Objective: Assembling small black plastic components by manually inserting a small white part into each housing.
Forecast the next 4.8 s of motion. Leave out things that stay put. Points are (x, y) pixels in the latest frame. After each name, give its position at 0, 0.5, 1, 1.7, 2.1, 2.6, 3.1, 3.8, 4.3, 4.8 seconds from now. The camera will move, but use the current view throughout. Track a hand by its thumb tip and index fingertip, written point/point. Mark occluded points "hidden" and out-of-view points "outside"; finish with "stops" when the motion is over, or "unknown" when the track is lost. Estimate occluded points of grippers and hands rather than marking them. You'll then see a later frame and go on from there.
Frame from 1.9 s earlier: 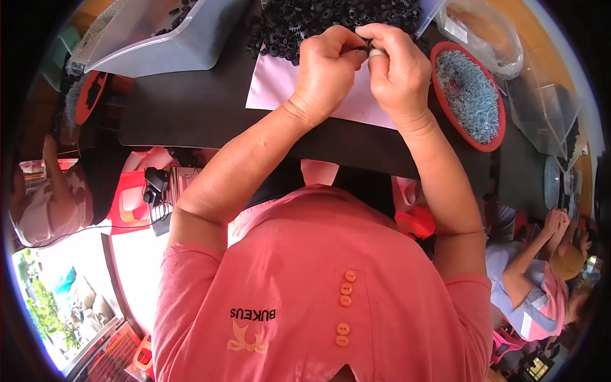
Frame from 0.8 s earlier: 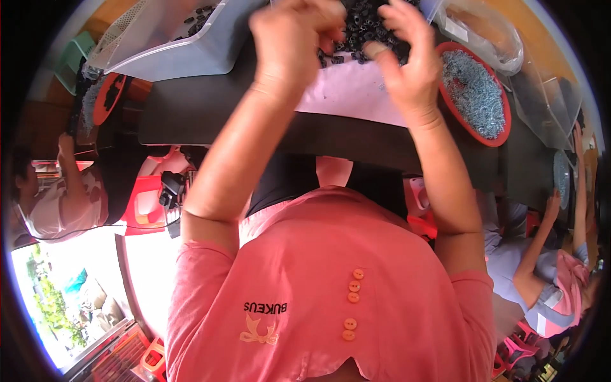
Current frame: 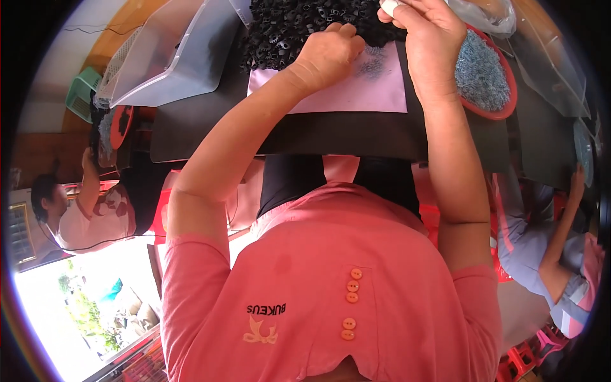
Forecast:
left hand: (350, 53)/(356, 50) (339, 54)/(335, 49) (344, 49)/(335, 47) (345, 37)/(339, 40) (334, 31)/(345, 41) (342, 35)/(346, 41) (336, 28)/(347, 39) (338, 35)/(345, 43) (335, 37)/(342, 47) (326, 35)/(337, 47)
right hand: (387, 3)/outside outside outside (354, 29)/(349, 18) (360, 27)/(352, 11) (358, 30)/(352, 10) (362, 27)/(360, 14) (354, 32)/(347, 17) (359, 33)/(348, 13) (357, 29)/(344, 15)

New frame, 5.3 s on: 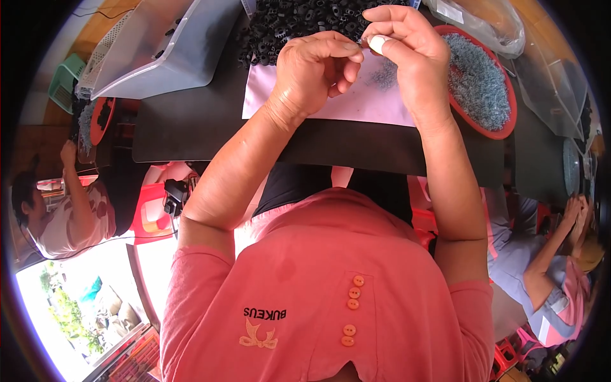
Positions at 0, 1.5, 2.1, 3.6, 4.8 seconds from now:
left hand: (348, 45)/(356, 59) (350, 37)/(354, 47) (363, 46)/(362, 54) (343, 33)/(349, 58) (349, 35)/(360, 51)
right hand: (379, 37)/(370, 19) (377, 40)/(377, 19) (388, 35)/(384, 19) (374, 37)/(374, 16) (381, 38)/(384, 17)

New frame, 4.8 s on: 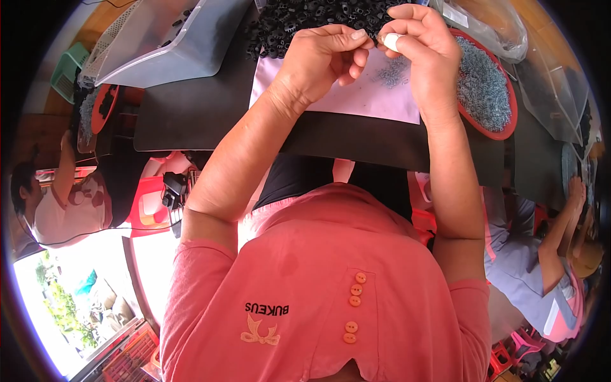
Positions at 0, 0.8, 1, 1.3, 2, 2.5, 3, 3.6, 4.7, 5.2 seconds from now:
left hand: (359, 31)/(369, 47) (355, 27)/(358, 24) (313, 74)/(316, 63) (301, 77)/(303, 67) (297, 74)/(294, 65) (345, 83)/(334, 78) (357, 68)/(350, 60) (333, 61)/(342, 50) (340, 68)/(339, 59) (346, 73)/(349, 64)
right hand: (390, 35)/(394, 16) (449, 36)/(461, 21) (440, 19)/(447, 11) (411, 23)/(415, 15) (392, 30)/(394, 24) (394, 30)/(395, 24) (390, 26)/(392, 19) (391, 18)/(393, 13) (384, 16)/(385, 11) (388, 32)/(386, 23)

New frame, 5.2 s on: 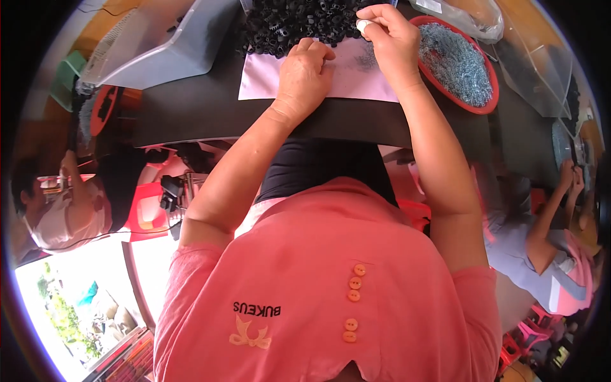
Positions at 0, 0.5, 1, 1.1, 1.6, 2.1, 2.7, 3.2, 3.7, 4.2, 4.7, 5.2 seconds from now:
tiny tangled metal springs: hidden hidden (334, 50) (336, 49) (334, 44) (340, 41) (336, 41) (338, 43) (340, 48) (329, 45) (340, 40) (337, 36)
left hand: (327, 64)/(329, 57) (329, 70)/(329, 64) (330, 54)/(330, 52) (332, 50)/(333, 48) (338, 46)/(336, 43) (330, 42)/(335, 49) (323, 42)/(328, 48) (325, 44)/(335, 55) (326, 49)/(334, 65) (317, 38)/(327, 52) (326, 40)/(333, 47) (327, 39)/(334, 47)
right hand: (362, 24)/(359, 16) (365, 31)/(359, 20) (342, 41)/(335, 35) (341, 41)/(332, 35) (349, 34)/(338, 27) (350, 30)/(339, 28) (349, 34)/(337, 25) (350, 40)/(329, 24) (356, 47)/(330, 38) (343, 46)/(329, 24) (353, 38)/(339, 15) (350, 47)/(329, 22)

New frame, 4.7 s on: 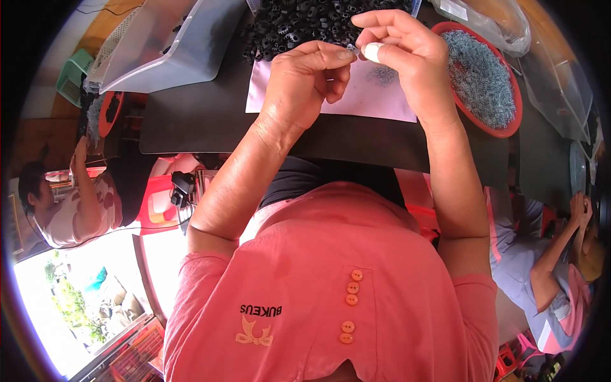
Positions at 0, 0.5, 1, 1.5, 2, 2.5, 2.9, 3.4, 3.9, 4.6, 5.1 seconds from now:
tiny tangled metal springs: (356, 52) (353, 47) (353, 48) (359, 47) (360, 40) (362, 41) (363, 40) (360, 49) (366, 47) (365, 37) (375, 43)
left hand: (341, 51)/(348, 58) (341, 49)/(349, 59) (346, 55)/(342, 54) (344, 48)/(350, 60) (363, 47)/(354, 40) (345, 36)/(359, 54) (347, 37)/(361, 59) (351, 41)/(358, 64) (353, 45)/(359, 66) (349, 34)/(355, 52) (354, 38)/(361, 61)
right hand: (370, 50)/(356, 22) (367, 59)/(344, 30) (371, 48)/(355, 23) (380, 42)/(367, 17) (384, 41)/(374, 16) (387, 41)/(379, 16) (389, 40)/(381, 15) (388, 42)/(381, 19) (392, 46)/(387, 20) (381, 30)/(365, 27) (392, 38)/(374, 22)

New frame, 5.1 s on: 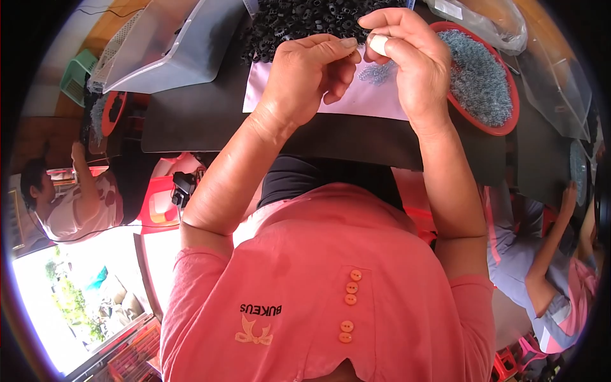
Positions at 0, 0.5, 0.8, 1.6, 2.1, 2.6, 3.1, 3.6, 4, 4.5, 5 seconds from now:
small black plastic housing: hidden hidden hidden hidden (346, 49) (323, 63) (281, 83) (287, 95) (289, 97) (238, 61) (277, 36)
tiny tangled metal springs: (364, 42) (381, 27) (392, 20) (392, 23) (355, 44) hidden hidden hidden hidden hidden hidden
left hand: (343, 38)/(351, 60) (336, 70)/(334, 69) (314, 50)/(313, 44) (347, 25)/(340, 23) (341, 53)/(341, 48) (313, 61)/(318, 61) (267, 82)/(282, 83) (275, 95)/(288, 93) (277, 97)/(290, 95) (230, 65)/(239, 61) (268, 38)/(276, 39)
right hand: (380, 36)/(362, 22) (396, 27)/(391, 9) (402, 24)/(399, 8) (408, 27)/(398, 10) (364, 40)/(354, 26) (342, 56)/(332, 47) (329, 51)/(319, 49) (302, 59)/(295, 59) (295, 67)/(294, 59) (290, 61)/(286, 60) (284, 79)/(280, 74)

